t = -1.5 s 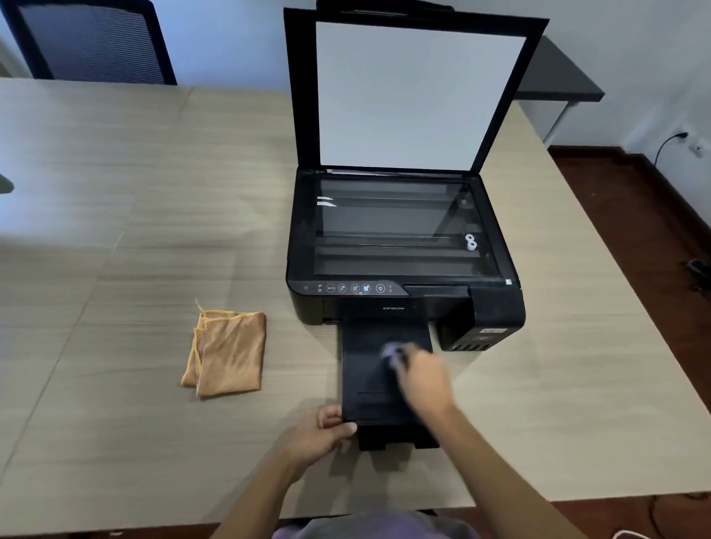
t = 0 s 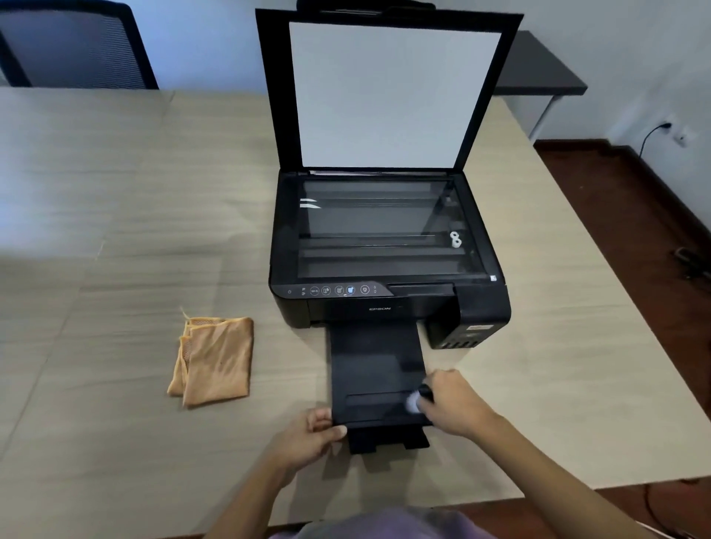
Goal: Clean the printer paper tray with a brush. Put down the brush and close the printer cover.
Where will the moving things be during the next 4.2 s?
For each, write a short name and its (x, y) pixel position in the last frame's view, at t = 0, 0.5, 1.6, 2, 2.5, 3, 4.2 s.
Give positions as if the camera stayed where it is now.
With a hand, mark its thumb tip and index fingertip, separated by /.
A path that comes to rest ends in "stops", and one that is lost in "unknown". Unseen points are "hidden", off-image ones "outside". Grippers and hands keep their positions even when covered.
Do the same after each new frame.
black brush with pale bristles: (421, 397) (376, 425) (337, 398) (224, 445) (207, 443) stops
black printer cover with white lining: (386, 93) (386, 93) (386, 93) (386, 93) (386, 93) (386, 93) (401, 167)
left hand: (345, 430)/(353, 426) (335, 414)/(334, 437) (295, 384)/(314, 405) (217, 440)/(212, 428) (201, 435)/(192, 424) (191, 211)/(203, 227) (266, 155)/(268, 156)
right hand: (419, 393)/(429, 404) (383, 424)/(385, 430) (342, 381)/(353, 389) (244, 420)/(244, 427) (237, 436)/(226, 421) (407, 208)/(420, 236) (548, 167)/(515, 163)

